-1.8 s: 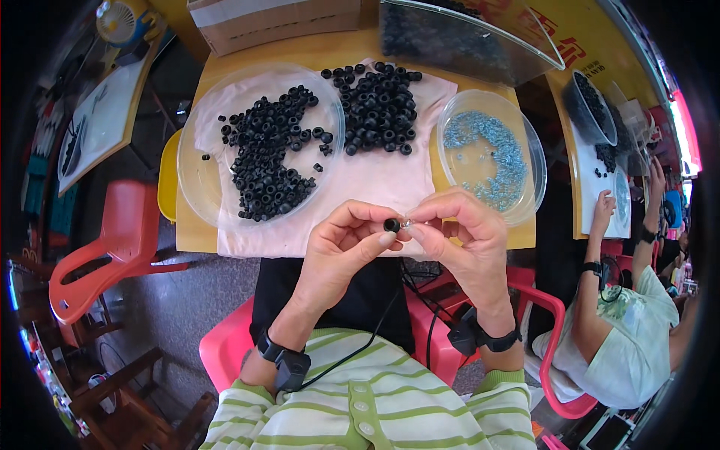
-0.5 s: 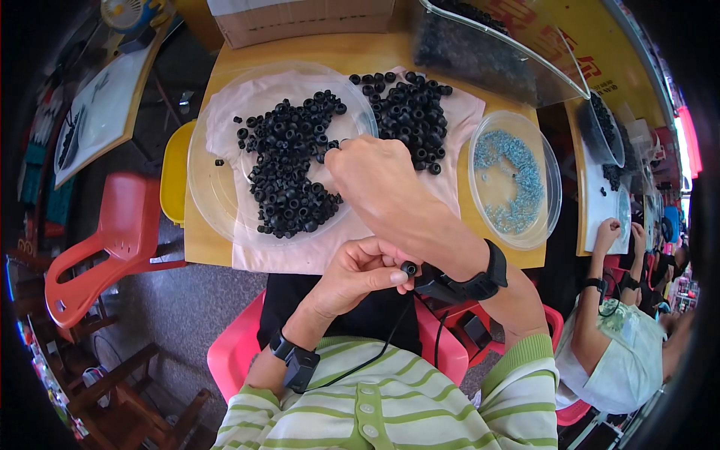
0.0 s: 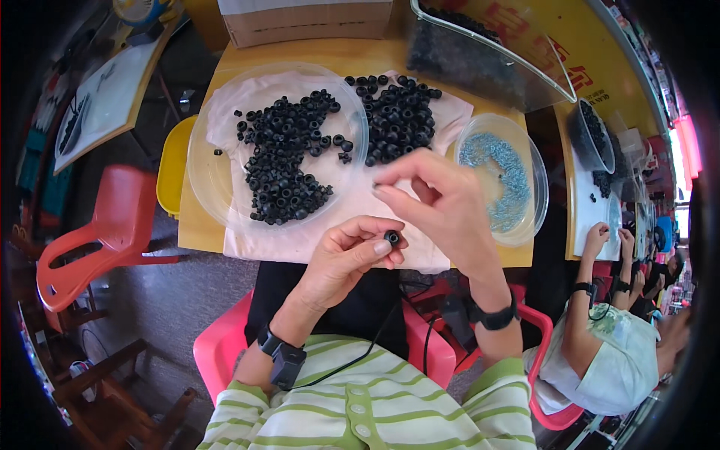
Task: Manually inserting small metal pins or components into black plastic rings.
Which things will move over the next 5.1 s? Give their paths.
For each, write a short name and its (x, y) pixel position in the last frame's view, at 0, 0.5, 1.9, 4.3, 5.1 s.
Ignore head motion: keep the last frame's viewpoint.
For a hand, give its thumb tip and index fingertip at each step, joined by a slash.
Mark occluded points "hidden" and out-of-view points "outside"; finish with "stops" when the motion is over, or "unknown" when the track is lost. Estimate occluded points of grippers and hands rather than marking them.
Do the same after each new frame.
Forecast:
black plastic ring: (391, 237) (416, 240) (423, 226) hidden hidden
small black plastic plunger: hidden (428, 234) (424, 218) hidden hidden
left hand: (385, 242)/(394, 228) (407, 249)/(409, 236) (408, 228)/(411, 222) (376, 220)/(385, 203) (394, 234)/(404, 216)
right hand: (388, 196)/(391, 186) (436, 239)/(434, 228) (430, 232)/(444, 226) (467, 184)/(470, 177) (415, 230)/(410, 220)

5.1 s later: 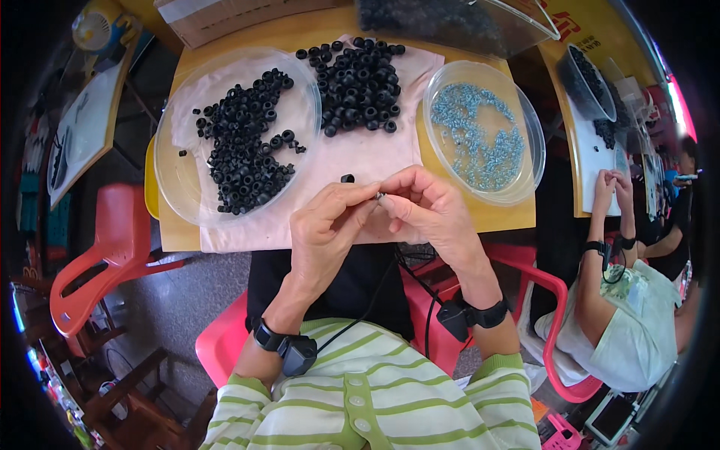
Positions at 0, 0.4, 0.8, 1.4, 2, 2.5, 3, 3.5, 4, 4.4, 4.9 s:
black plastic ring: (348, 179) (348, 179) (348, 179) (348, 179) (348, 179) (348, 179) (348, 179) (348, 179) (347, 179) (353, 199) (361, 236)
small metal spring: (379, 196) (378, 198) (377, 198) (376, 197) (385, 196) (382, 203) (380, 204) (391, 195) (384, 193) (393, 198) (396, 234)
left hand: (368, 206)/(375, 184) (365, 204)/(368, 194) (366, 205)/(366, 200) (362, 205)/(366, 193) (364, 214)/(364, 201) (369, 212)/(373, 191) (367, 213)/(369, 199) (352, 212)/(353, 198) (342, 194)/(343, 170) (348, 211)/(347, 188) (356, 245)/(360, 212)
right hand: (389, 198)/(384, 189) (387, 202)/(387, 186) (386, 211)/(386, 190) (387, 201)/(384, 195) (397, 201)/(393, 197) (391, 203)/(389, 201) (389, 206)/(388, 206) (396, 204)/(397, 192) (392, 203)/(390, 194) (400, 205)/(399, 197) (404, 243)/(408, 230)

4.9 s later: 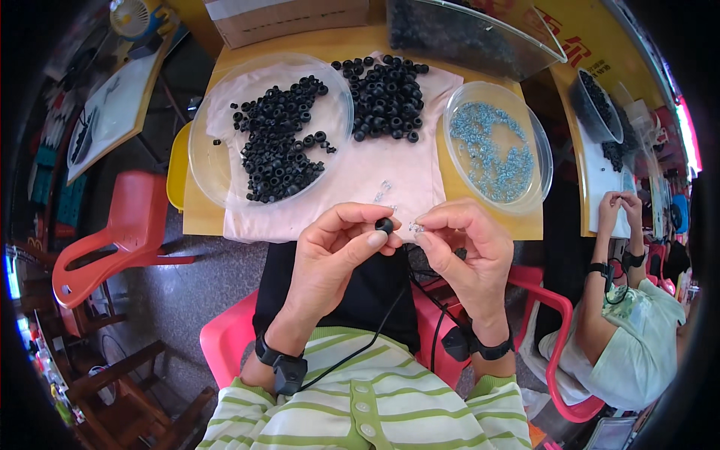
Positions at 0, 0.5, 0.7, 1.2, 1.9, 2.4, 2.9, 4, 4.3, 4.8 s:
black plastic ring: (384, 226) (394, 237) (390, 237) (374, 232) (365, 233) (393, 213) (403, 221) (420, 236) (402, 217) (403, 223)
small metal spring: (415, 227) (402, 239) hidden hidden hidden hidden hidden hidden hidden hidden
small black plastic plunger: hidden hidden hidden hidden hidden (412, 202) (415, 216) (424, 229) (408, 212) (411, 219)
left hand: (377, 236)/(383, 207) (391, 252)/(392, 222) (383, 246)/(393, 227) (366, 236)/(374, 223) (358, 242)/(366, 224) (388, 226)/(387, 200) (400, 235)/(397, 214) (408, 245)/(410, 231) (393, 226)/(396, 210) (399, 237)/(399, 218)
right hand: (422, 237)/(426, 223) (413, 246)/(414, 233) (415, 252)/(400, 231) (346, 145)/(349, 141) (326, 138)/(329, 129) (427, 207)/(421, 191) (426, 223)/(424, 210) (429, 244)/(437, 235) (418, 235)/(428, 221) (415, 226)/(424, 221)

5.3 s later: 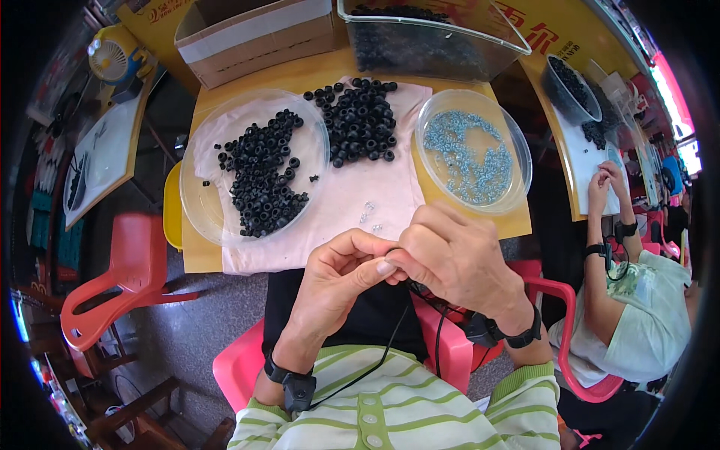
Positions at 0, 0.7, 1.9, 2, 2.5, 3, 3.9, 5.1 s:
black plastic ring: (387, 244) (388, 247) (459, 16) (467, 1) hidden hidden hidden hidden
small metal spring: (370, 206) (370, 206) (370, 206) (370, 206) (370, 206) (374, 216) (383, 242) hidden
black plastic ring: hidden hidden hidden hidden (297, 166) (337, 207) (377, 241) (360, 241)
left hand: (387, 263)/(393, 251) (379, 256)/(384, 241) (277, 161)/(276, 153) (284, 160)/(284, 154) (297, 170)/(292, 157) (334, 216)/(329, 193) (369, 250)/(373, 229) (352, 247)/(358, 232)
right hand: (392, 260)/(420, 252) (406, 248)/(414, 235) (459, 24)/(466, 16) (466, 7)/(476, 3) (394, 194)/(395, 183) (387, 214)/(383, 207) (398, 245)/(398, 237) (314, 178)/(319, 171)

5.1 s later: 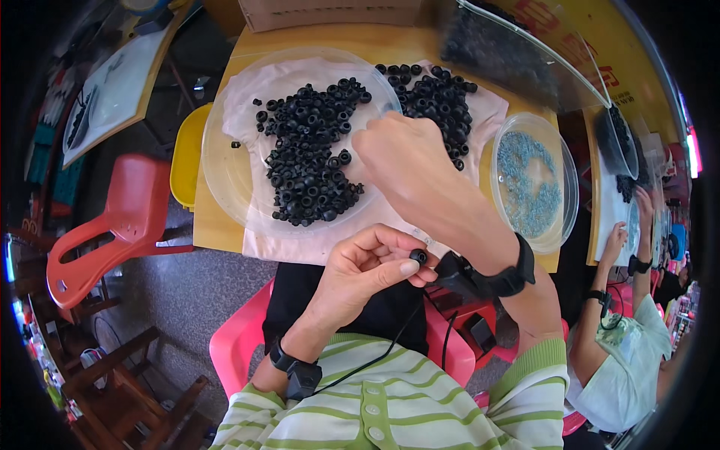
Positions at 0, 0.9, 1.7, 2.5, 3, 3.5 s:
black plastic ring: (417, 258) (404, 271) hidden hidden hidden hidden
left hand: (409, 263)/(417, 246) (398, 276)/(397, 261) (416, 225)/(427, 201) (511, 234)/(514, 210) (520, 245)/(533, 212) (521, 236)/(526, 220)
right hand: (372, 167)/(378, 161) (359, 160)/(359, 151) (480, 251)/(483, 242) (518, 224)/(520, 215) (527, 222)/(526, 210) (527, 220)/(525, 210)

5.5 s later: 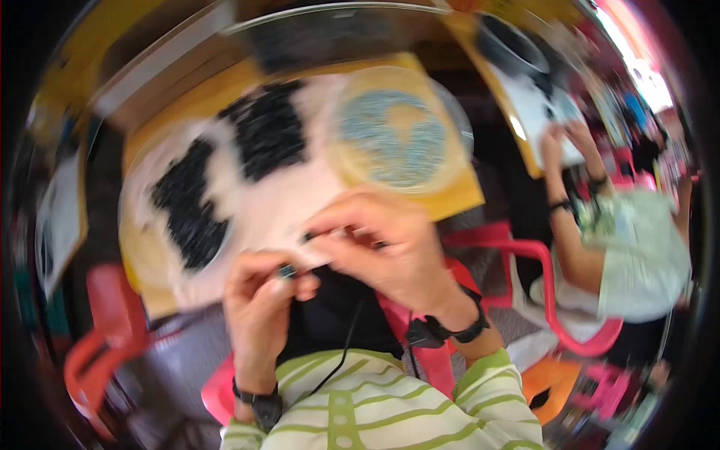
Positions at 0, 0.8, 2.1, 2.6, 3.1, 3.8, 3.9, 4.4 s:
black plastic ring: (286, 271) (273, 269) (279, 272) (273, 258) hidden hidden hidden hidden
small black plastic plunger: (307, 236) (269, 266) (278, 265) (275, 252) hidden hidden hidden hidden
black plastic ring: hidden hidden hidden hidden hidden hidden (204, 211) (242, 223)
left hand: (280, 281)/(276, 263) (267, 280)/(268, 264) (268, 280)/(269, 272) (266, 266)/(275, 254) (170, 240)/(164, 231) (211, 220)/(203, 209) (209, 218)/(203, 209) (231, 230)/(233, 215)
right hand: (325, 245)/(315, 231) (281, 263)/(267, 254) (294, 282)/(272, 264) (287, 262)/(267, 247) outside (386, 38)/(376, 19) (382, 93)/(366, 73) (299, 224)/(288, 208)

